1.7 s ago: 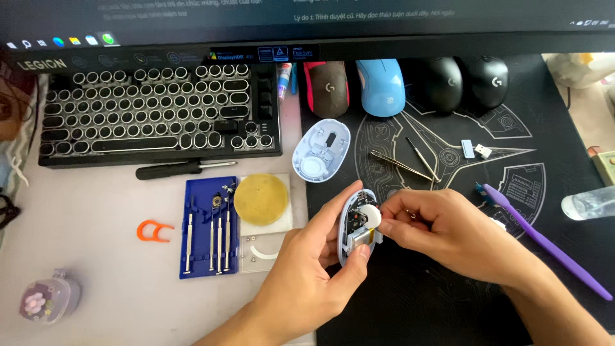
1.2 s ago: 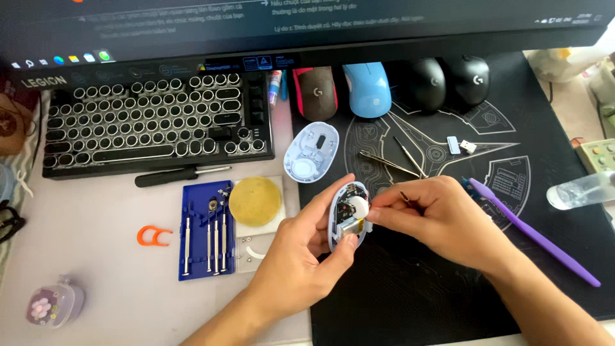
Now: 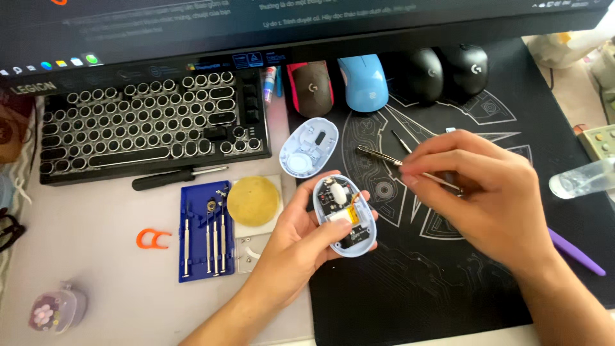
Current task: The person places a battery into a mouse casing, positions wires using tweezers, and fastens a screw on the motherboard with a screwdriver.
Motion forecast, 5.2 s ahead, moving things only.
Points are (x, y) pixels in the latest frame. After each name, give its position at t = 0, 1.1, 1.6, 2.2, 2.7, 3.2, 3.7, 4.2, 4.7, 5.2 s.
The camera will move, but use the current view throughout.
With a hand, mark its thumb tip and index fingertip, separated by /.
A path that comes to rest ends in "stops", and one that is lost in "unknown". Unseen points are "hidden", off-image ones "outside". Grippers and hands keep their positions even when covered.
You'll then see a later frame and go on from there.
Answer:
pale blue mouse base with circuit board and battery: (344, 215) (351, 215) (356, 217) (352, 216) (352, 217) (350, 218) (312, 194) (303, 200) (312, 211) (313, 201)
small silver precision screwdriver: (430, 177) (394, 196) (404, 200) (399, 200) (402, 198) (404, 202) (355, 188) (350, 202) stops
left hand: (348, 224)/(341, 177) (353, 214)/(363, 195) (360, 219)/(367, 202) (356, 215)/(365, 198) (357, 219)/(364, 200) (358, 220)/(365, 199) (327, 209)/(302, 177) (314, 210)/(301, 172) (316, 216)/(309, 178) (321, 212)/(313, 174)
right hand: (406, 178)/(408, 179) (387, 199)/(390, 193) (384, 200)/(410, 208) (391, 207)/(392, 201) (381, 205)/(399, 206) (375, 200)/(408, 214) (358, 197)/(366, 195) (354, 211)/(359, 204) (372, 210)/(358, 229) (358, 217)/(358, 205)

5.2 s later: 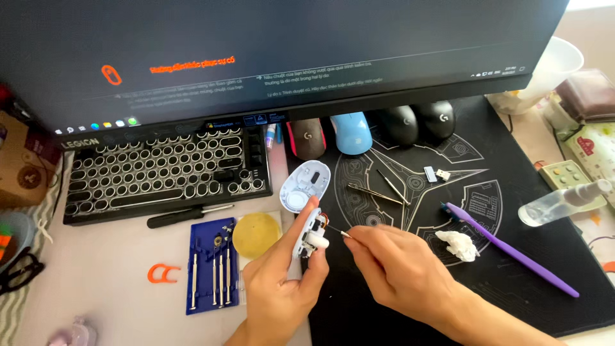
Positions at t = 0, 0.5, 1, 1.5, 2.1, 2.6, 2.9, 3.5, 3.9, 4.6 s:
pale blue mouse base with circuit board and battery: (309, 234) (309, 234) (307, 236) (312, 244) (315, 235) (319, 238) (321, 236) (316, 238) (317, 242) (320, 244)
left hand: (317, 243)/(309, 210) (314, 244)/(307, 208) (313, 244)/(307, 211) (318, 252)/(309, 215) (322, 246)/(312, 208) (325, 251)/(319, 212) (326, 245)/(321, 210) (323, 250)/(318, 211) (323, 255)/(315, 213) (323, 252)/(321, 216)
right hand: (349, 248)/(349, 237) (351, 241)/(346, 265) (352, 247)/(350, 241) (354, 233)/(352, 261) (357, 229)/(350, 259) (356, 228)/(361, 259) (352, 230)/(358, 253) (355, 253)/(352, 240) (353, 246)/(359, 263) (359, 243)/(354, 258)

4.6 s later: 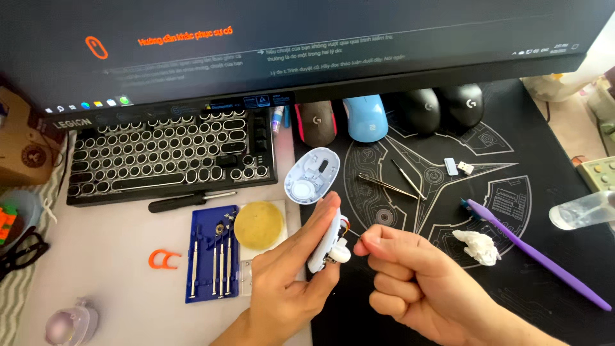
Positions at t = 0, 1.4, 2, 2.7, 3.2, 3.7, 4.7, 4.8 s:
pale blue mouse base with circuit board and battery: (329, 240) (304, 244) (279, 208) (238, 190) (290, 212) (327, 224) (311, 210) (312, 212)
small silver precision screwdriver: (358, 236) (370, 244) (373, 230) (302, 270) (297, 281) stops
left hand: (331, 249)/(330, 211) (315, 254)/(330, 236) (282, 210)/(293, 178) (236, 187)/(255, 163) (281, 217)/(309, 176) (296, 210)/(338, 190) (275, 196)/(319, 174) (280, 199)/(323, 175)
right hand: (370, 239)/(365, 255) (377, 252)/(363, 251) (370, 235)/(363, 236) (305, 254)/(299, 240) (353, 204)/(345, 191) (346, 236)/(335, 228) (484, 125)/(481, 134) (494, 139)/(488, 137)

